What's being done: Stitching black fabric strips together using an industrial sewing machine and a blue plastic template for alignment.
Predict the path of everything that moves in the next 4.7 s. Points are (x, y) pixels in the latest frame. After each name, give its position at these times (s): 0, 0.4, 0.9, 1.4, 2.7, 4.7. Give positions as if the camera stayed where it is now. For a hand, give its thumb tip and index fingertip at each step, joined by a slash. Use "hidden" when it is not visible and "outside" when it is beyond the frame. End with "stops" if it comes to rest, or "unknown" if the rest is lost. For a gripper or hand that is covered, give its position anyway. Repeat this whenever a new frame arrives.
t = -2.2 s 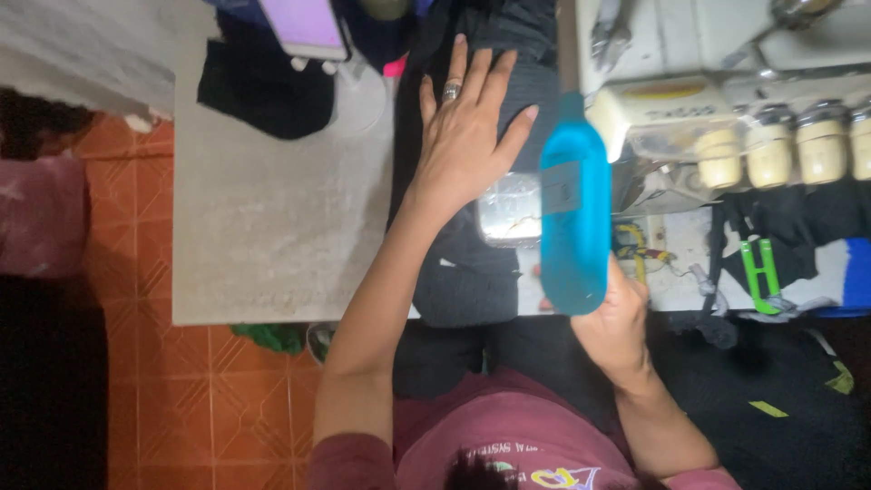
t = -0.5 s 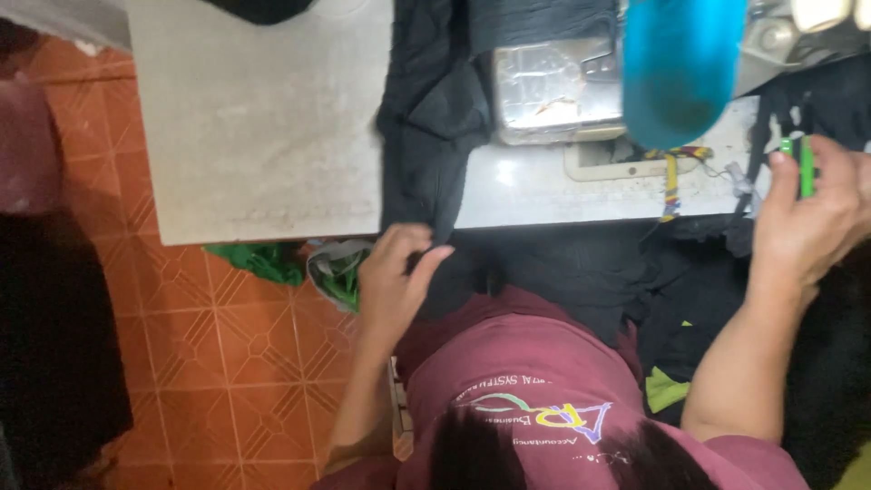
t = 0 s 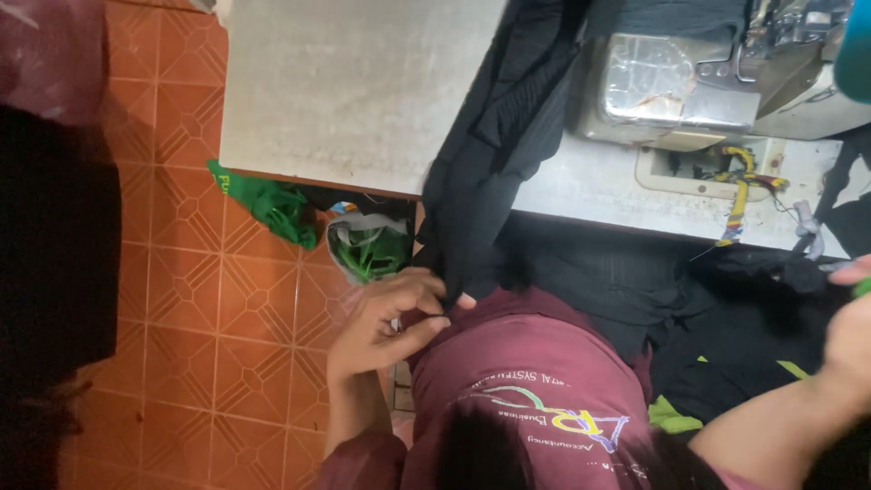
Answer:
green thread snips: (862, 287) (550, 232) (528, 214) (545, 236) hidden hidden
grey braided cord: (814, 245) (729, 257) (704, 256) (724, 259) hidden hidden
long black ribbed fabric strip: (490, 163) (481, 182) (484, 177) (508, 170) (573, 165) (573, 165)
left hand: (449, 320)/(445, 323) (466, 357)/(457, 357) (467, 366)/(459, 366) (464, 380)/(453, 381) (486, 237)/(477, 243) (413, 255)/(407, 257)
right hand: (843, 269)/(835, 265) (547, 237)/(551, 208) (530, 218)/(530, 193) (538, 238)/(534, 220) unknown

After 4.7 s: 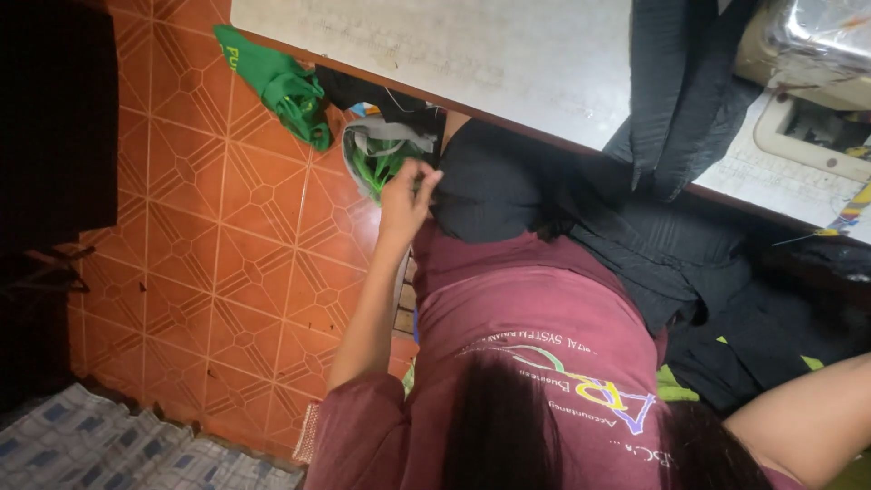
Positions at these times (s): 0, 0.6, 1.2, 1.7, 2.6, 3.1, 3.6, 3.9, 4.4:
wide black ribbed fabric piece: hidden (506, 230) (666, 231) (848, 145) (784, 197) (793, 271) (815, 241) (730, 148) outside
left hand: (442, 174)/(435, 177) (487, 259)/(531, 217) (660, 256)/(741, 191) (795, 199)/outside (692, 74)/outside (663, 260)/(693, 216) (864, 191)/outside outside outside

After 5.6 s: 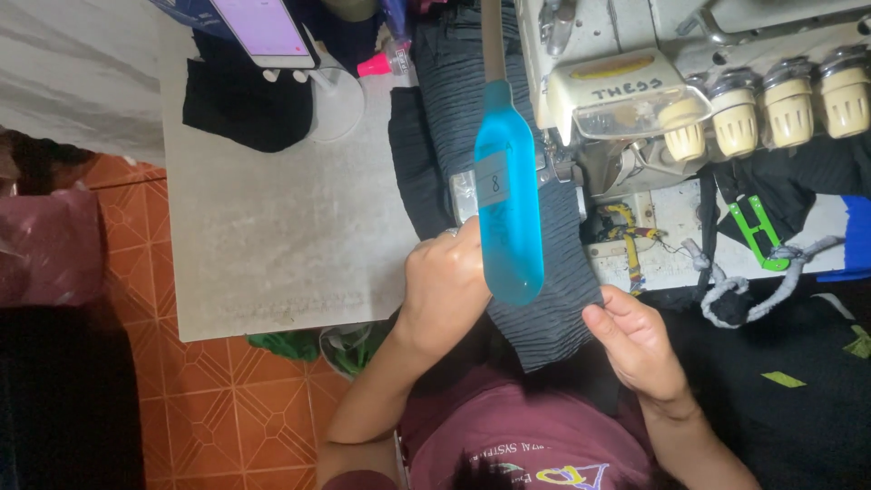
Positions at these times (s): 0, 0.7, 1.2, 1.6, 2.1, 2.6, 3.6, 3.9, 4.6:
long black ribbed fabric strip: (419, 163) (419, 163) (339, 219) (319, 218) (318, 218) (318, 217) (317, 228) (333, 235) (333, 235)
wide black ribbed fabric piece: (551, 306) (551, 310) (551, 308) (555, 305) (549, 307) (545, 306) (548, 302) (548, 296) (549, 282)
left hand: (482, 242)/(488, 265) (473, 202)/(463, 161) (358, 253)/(345, 234) (323, 252)/(317, 236) (325, 253)/(314, 237) (326, 253)/(316, 237) (317, 255)/(305, 237) (426, 273)/(428, 252) (538, 267)/(520, 263)
right hand: (588, 314)/(568, 303) (570, 310)/(549, 306) (568, 307)/(549, 303) (562, 315)/(563, 280) (551, 336)/(556, 303) (541, 349)/(543, 319) (544, 348)/(550, 313) (545, 338)/(554, 301) (541, 294)/(555, 249)

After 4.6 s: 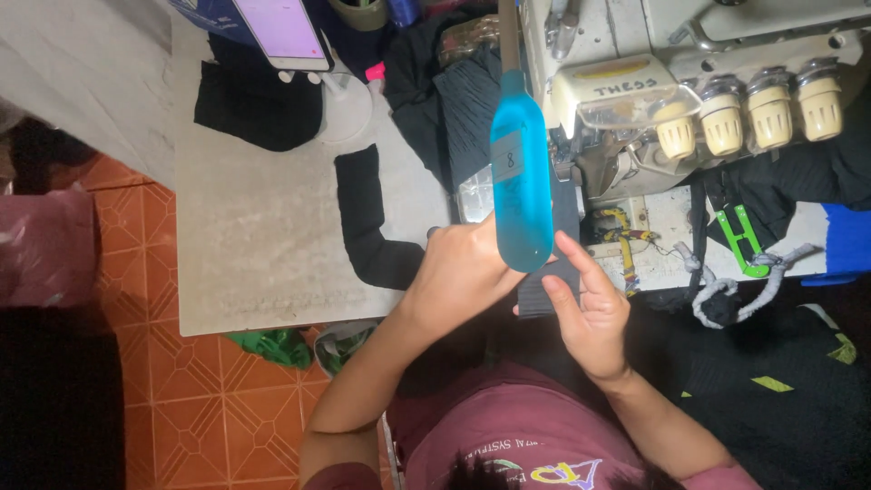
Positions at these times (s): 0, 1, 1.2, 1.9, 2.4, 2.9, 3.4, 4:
wide black ribbed fabric piece: (551, 265) (458, 257) (454, 257) (469, 199) (465, 194) (462, 162) (514, 298) (545, 294)
left hand: (542, 248)/(525, 244) (496, 126)/(492, 75) (506, 120)/(474, 64) (454, 209)/(438, 225) (463, 206)/(449, 228) (449, 170)/(438, 188) (532, 323)/(512, 329) (535, 213)/(539, 177)
right hand: (543, 280)/(556, 237) (555, 236)/(552, 198) (558, 235)/(553, 192) (570, 259)/(560, 235) (571, 223)/(571, 198) (574, 235)/(572, 205) (553, 261)/(534, 236) (525, 337)/(509, 336)

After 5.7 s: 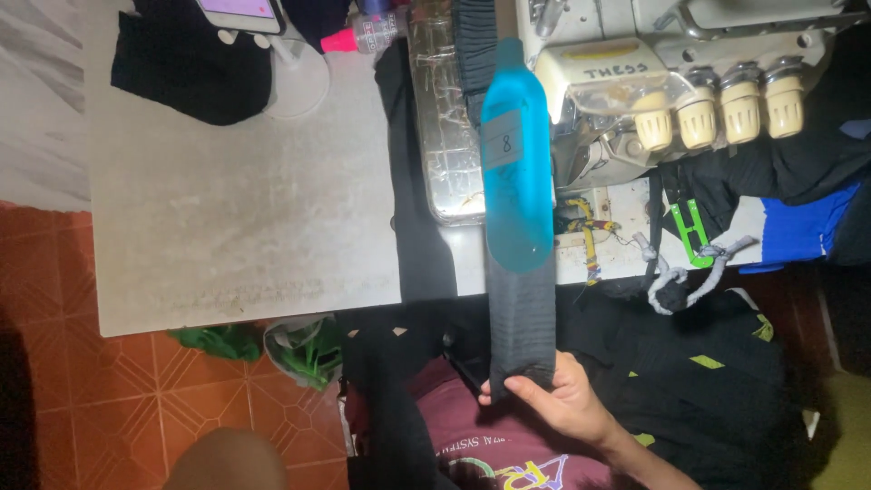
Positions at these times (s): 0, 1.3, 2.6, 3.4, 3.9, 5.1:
green thread snips: (690, 230) (690, 230) (690, 230) (690, 230) (690, 230) (513, 274)
grey braided cord: (690, 283) (690, 283) (690, 283) (690, 283) (690, 283) (638, 310)
wide black ribbed fabric piece: (521, 313) (519, 309) (493, 297) (462, 258) (442, 212) (454, 177)
right hand: (504, 378)/(485, 389) (509, 358)/(499, 339) (519, 313)/(535, 270) (527, 276)/(531, 239) (526, 230)/(511, 210) (498, 278)/(521, 257)

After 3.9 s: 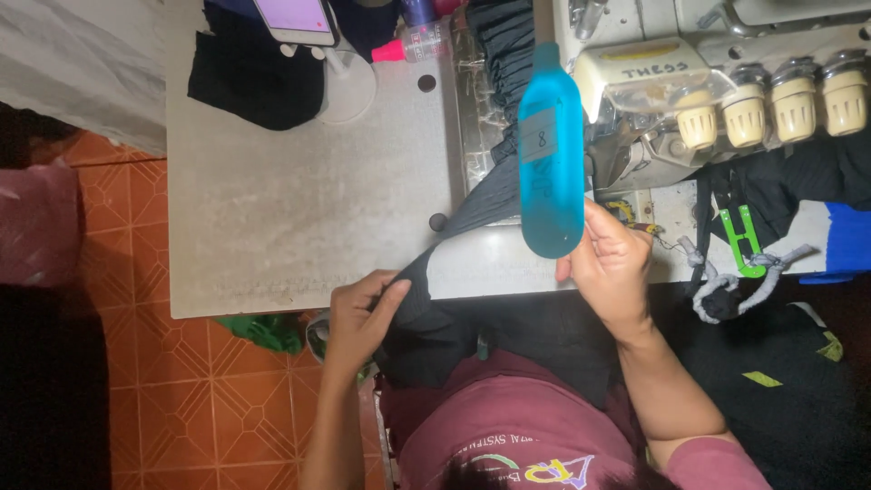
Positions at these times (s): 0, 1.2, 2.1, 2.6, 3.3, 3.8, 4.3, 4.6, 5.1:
green thread snips: (742, 238) (552, 265) (713, 243) (732, 242) stops
grey braided cord: (744, 291) (681, 307) (709, 295) (719, 291) stops
wide black ribbed fabric piece: (483, 204) (498, 166) (506, 189) stops
black fabric offcut: hidden hidden (500, 428) (514, 354) hidden hidden hidden hidden hidden
pointed black ribbed fabric piece: hidden hidden hidden hidden (489, 355) (497, 366) (557, 347) (514, 352) (484, 323)
left hand: (404, 280)/(418, 278) (415, 276)/(428, 269) (489, 434)/(501, 406) (321, 337)/(329, 332) (478, 342)/(489, 332) (343, 304)/(366, 303) (545, 393)/(530, 297) (515, 344)/(511, 339) (470, 314)/(441, 285)
right hand: (568, 220)/(553, 200) (539, 266)/(563, 246) (681, 262)/(700, 213) (746, 380)/(723, 352) (631, 366)/(620, 312) (593, 391)/(567, 360) (577, 330)/(571, 335) (531, 305)/(531, 281) (513, 314)/(500, 313)

